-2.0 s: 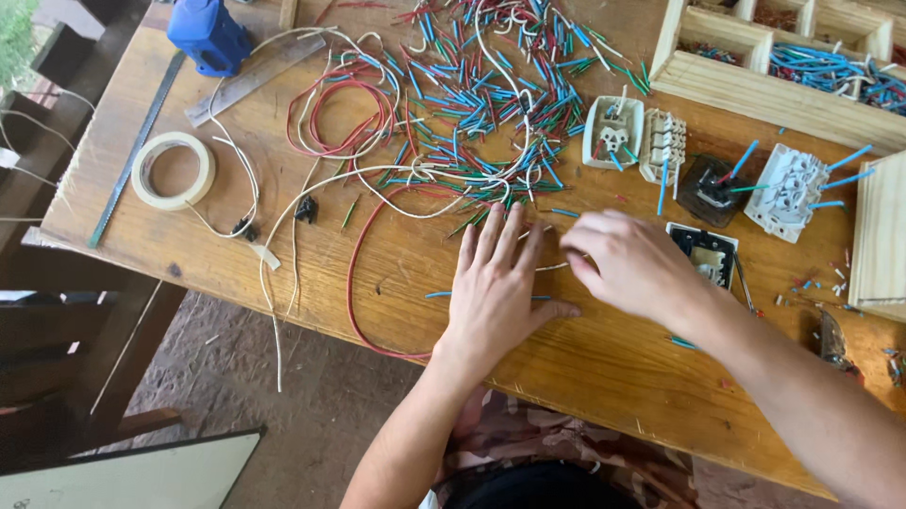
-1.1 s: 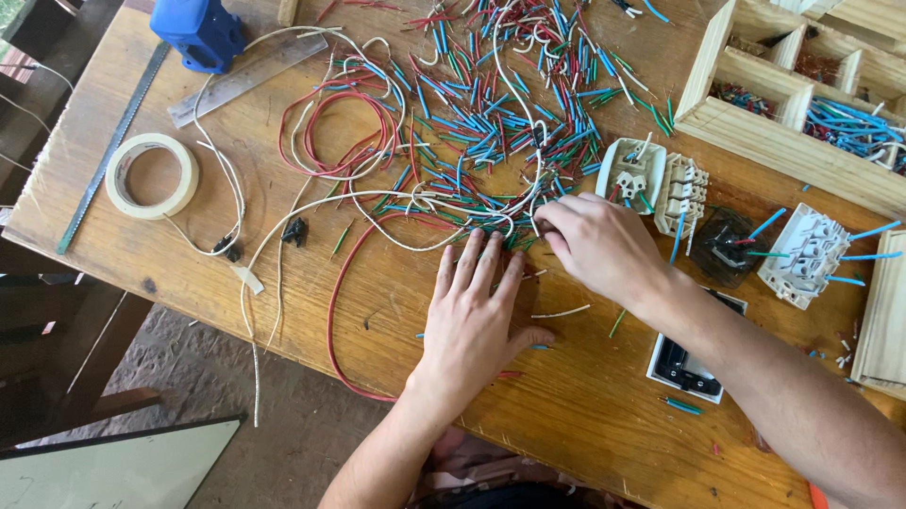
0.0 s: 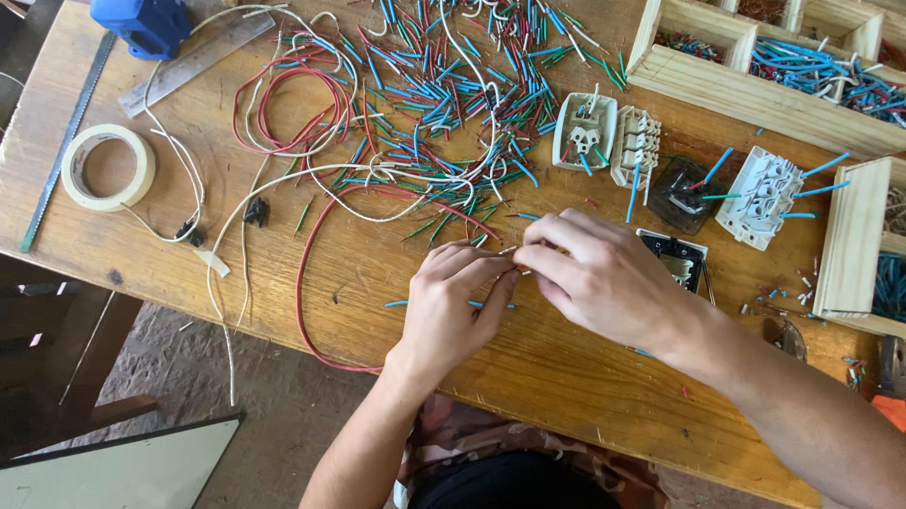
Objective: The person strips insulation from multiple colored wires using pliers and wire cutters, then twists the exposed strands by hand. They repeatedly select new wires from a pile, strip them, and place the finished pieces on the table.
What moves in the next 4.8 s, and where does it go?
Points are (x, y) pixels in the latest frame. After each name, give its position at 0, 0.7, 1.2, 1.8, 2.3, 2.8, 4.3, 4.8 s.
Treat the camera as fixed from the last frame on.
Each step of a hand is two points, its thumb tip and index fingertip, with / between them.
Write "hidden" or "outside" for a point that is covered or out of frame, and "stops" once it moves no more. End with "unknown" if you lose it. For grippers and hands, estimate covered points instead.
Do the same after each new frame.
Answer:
left hand: (517, 273)/(517, 265) (518, 288)/(516, 268) (512, 288)/(518, 291) (510, 289)/(513, 291) (505, 291)/(512, 294) (507, 293)/(507, 295) (485, 303)/(482, 304) (446, 282)/(446, 279)
right hand: (540, 262)/(533, 266) (543, 267)/(533, 275) (540, 282)/(545, 290) (526, 290)/(526, 292) (527, 279)/(535, 283) (514, 294)/(525, 286) (503, 288)/(512, 292) (504, 256)/(508, 256)

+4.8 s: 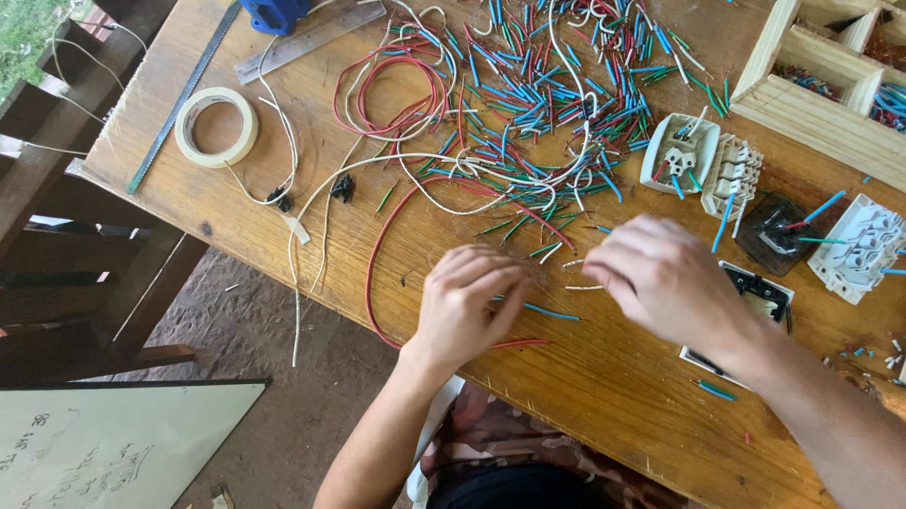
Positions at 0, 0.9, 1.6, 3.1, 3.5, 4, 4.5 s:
short red wire piece: hidden hidden (531, 253) outside outside outside outside
left hand: (530, 284)/(530, 280) (517, 270)/(479, 223) (533, 290)/(515, 253) outside outside outside outside
right hand: (588, 267)/(590, 268) (487, 189)/(486, 189) (543, 255)/(540, 251) outside outside outside outside

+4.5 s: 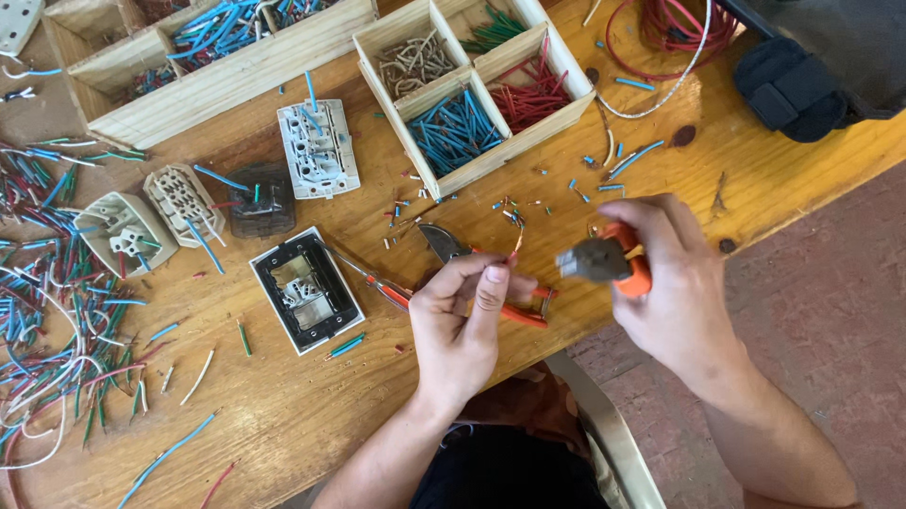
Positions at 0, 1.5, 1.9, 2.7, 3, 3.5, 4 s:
short red wire piece: (512, 259) (530, 295) (527, 293) (532, 284) (525, 285) (512, 266) (511, 270)
combination pliers with orange and black handles: (623, 260) (563, 288) (561, 285) (556, 278) (553, 277) (546, 264) (567, 239)
left hand: (508, 271)/(523, 264) (513, 297)/(525, 296) (513, 302)/(521, 295) (512, 293)/(517, 297) (512, 290)/(516, 296) (501, 281)/(517, 293) (503, 279)/(518, 284)
right hand: (629, 259)/(605, 210) (582, 292)/(544, 238) (582, 289)/(541, 233) (544, 268)/(554, 256) (525, 283)/(548, 263) (562, 273)/(524, 239) (577, 252)/(537, 218)

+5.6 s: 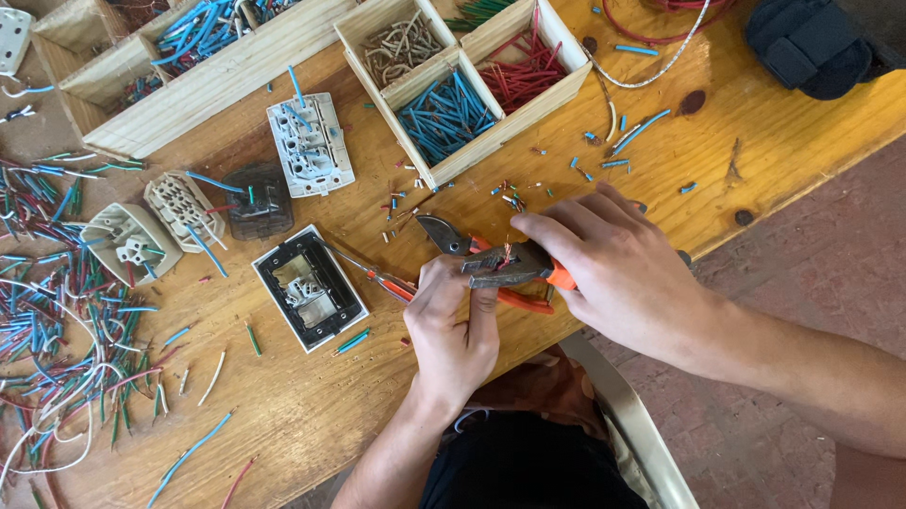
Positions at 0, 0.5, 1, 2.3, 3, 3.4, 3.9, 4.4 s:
short red wire piece: (504, 262) (499, 265) hidden (479, 252) (428, 253) (405, 269) (389, 328) (360, 344)
combination pliers with orange and black handles: (551, 267) (546, 269) (544, 267) (558, 237) (580, 187) (598, 166) (621, 152) (621, 152)
left hand: (489, 272)/(501, 259) (485, 273)/(497, 271) (486, 280)/(487, 260) (489, 268)/(481, 262) (431, 261)/(436, 255) (409, 277)/(408, 274) (400, 326)/(382, 331) (365, 347)/(356, 352)
right hand: (574, 269)/(520, 222) (564, 268)/(518, 225) (561, 258)/(532, 238) (543, 250)/(532, 214) (547, 220)/(581, 184) (534, 199)/(600, 144) (496, 247)/(494, 248) (455, 295)/(453, 238)

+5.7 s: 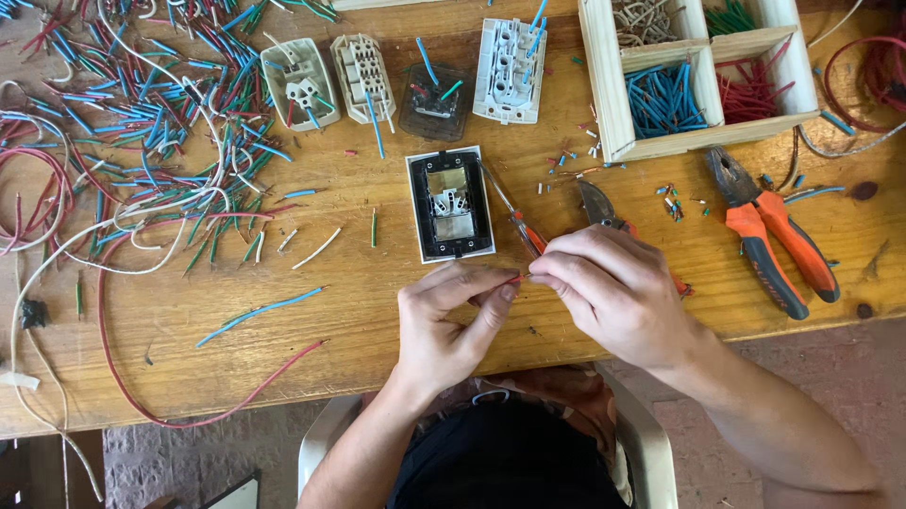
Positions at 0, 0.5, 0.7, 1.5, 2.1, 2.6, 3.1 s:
short red wire piece: (512, 280) (511, 257) (527, 255) (359, 304) (107, 336) (59, 321) (59, 321)
left hand: (514, 286)/(521, 278) (502, 266)/(512, 260) (511, 265)/(521, 252) (418, 296)/(424, 293) (240, 318)/(237, 312) (226, 297)/(205, 285) (455, 230)/(446, 216)
right hand: (538, 261)/(536, 267) (598, 301)/(642, 230) (605, 291)/(649, 238) (438, 281)/(433, 279) (242, 285)/(246, 290) (245, 266)/(244, 263) (542, 173)/(549, 173)

